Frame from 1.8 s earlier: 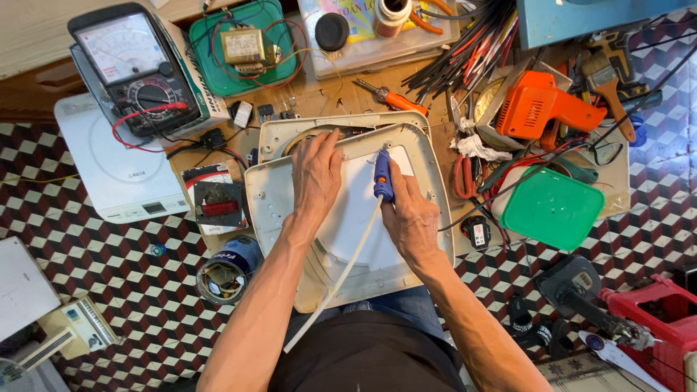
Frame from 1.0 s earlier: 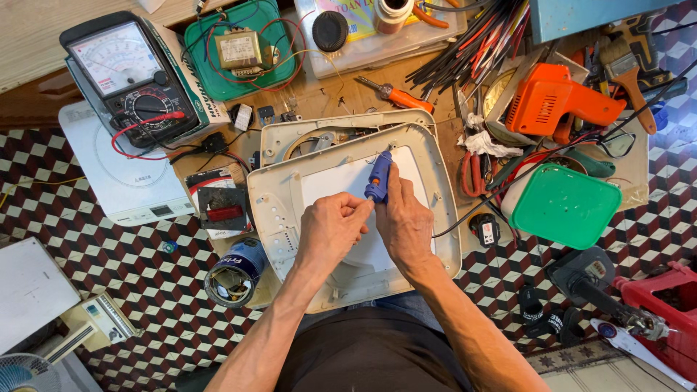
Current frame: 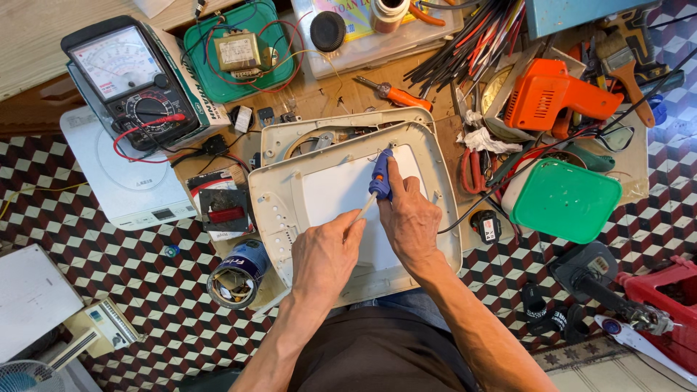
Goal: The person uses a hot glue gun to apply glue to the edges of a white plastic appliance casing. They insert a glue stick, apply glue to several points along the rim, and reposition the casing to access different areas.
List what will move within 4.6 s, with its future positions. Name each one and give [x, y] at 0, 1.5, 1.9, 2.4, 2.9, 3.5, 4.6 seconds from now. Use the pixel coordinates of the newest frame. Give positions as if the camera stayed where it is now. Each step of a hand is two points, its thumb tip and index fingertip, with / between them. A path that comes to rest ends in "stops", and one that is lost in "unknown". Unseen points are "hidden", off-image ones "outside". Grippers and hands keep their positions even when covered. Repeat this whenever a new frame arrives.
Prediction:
blue hot glue gun: [381, 174] [374, 177] [368, 177] [365, 175] [366, 171] [372, 168] [371, 167]
long translucent glue stick: [321, 256] [304, 249] [296, 246] [267, 206] [272, 208] [274, 199] [274, 202]
left hand: [362, 223]/[360, 216] [387, 192]/[385, 181] [383, 189]/[383, 179] [379, 183]/[382, 195] [382, 178]/[380, 185] [386, 174]/[385, 182] [386, 174]/[384, 181]
right hand: [383, 196]/[393, 158] [376, 201]/[401, 162] [440, 205]/[433, 179] [424, 218]/[424, 202] [419, 211]/[421, 192] stops

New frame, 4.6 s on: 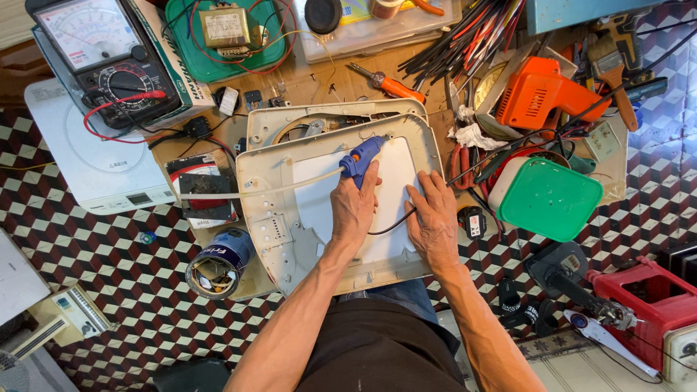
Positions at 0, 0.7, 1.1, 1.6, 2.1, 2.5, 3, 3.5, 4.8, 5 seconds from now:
left hand: [376, 167]/[374, 174] [376, 168]/[374, 176] [377, 170]/[374, 176] [379, 168]/[375, 178] [380, 168]/[377, 180] [380, 169]/[377, 180] [380, 169]/[376, 180] [379, 170]/[377, 181] stops

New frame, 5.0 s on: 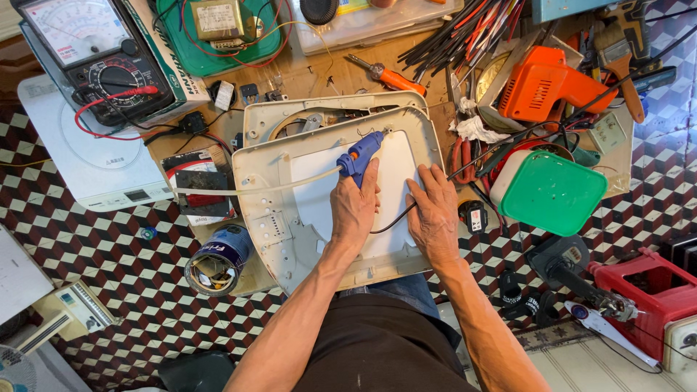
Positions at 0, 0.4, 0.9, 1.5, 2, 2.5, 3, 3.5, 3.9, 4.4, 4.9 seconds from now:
blue hot glue gun: [359, 156] [356, 155] [358, 161] [398, 184] [404, 188] [416, 189] [429, 184] [413, 173] [409, 174] [410, 166] [380, 182]
long translucent glue stick: [257, 191] [253, 196] [253, 202] [469, 283] [564, 313] [514, 285] [529, 279] [525, 267] [527, 298] [509, 299] [346, 289]
left hand: [375, 163]/[374, 181] [373, 163]/[371, 172] [369, 174]/[366, 175] [405, 215]/[379, 173] [406, 232]/[399, 214] [416, 236]/[412, 227] [449, 291]/[446, 277] [475, 243]/[484, 234] [463, 236]/[484, 230] [451, 220]/[474, 216] [354, 224]/[372, 225]
right hand: [411, 199]/[410, 180] [411, 199]/[410, 180] [417, 213]/[410, 184] [414, 235]/[444, 219] [458, 245]/[462, 234] [434, 235]/[437, 210] [414, 210]/[411, 188] [442, 219]/[442, 191] [467, 244]/[477, 215] [470, 242]/[480, 220] [381, 207]/[398, 167]

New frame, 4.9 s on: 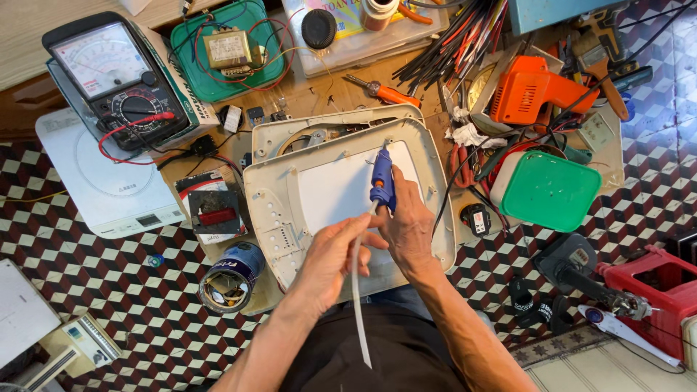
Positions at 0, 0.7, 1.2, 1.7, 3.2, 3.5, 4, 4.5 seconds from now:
blue hot glue gun: [382, 180] [365, 176] [363, 172] stops
long translucent glue stick: [356, 283] [263, 222] [258, 219] [263, 217] stops
left hand: [361, 215]/[377, 219] [314, 204]/[322, 192] [313, 201]/[313, 191] [316, 201]/[318, 193] stops
right hand: [385, 204]/[398, 164] [361, 201]/[381, 165] [358, 195]/[379, 169] [357, 191]/[376, 165] stops

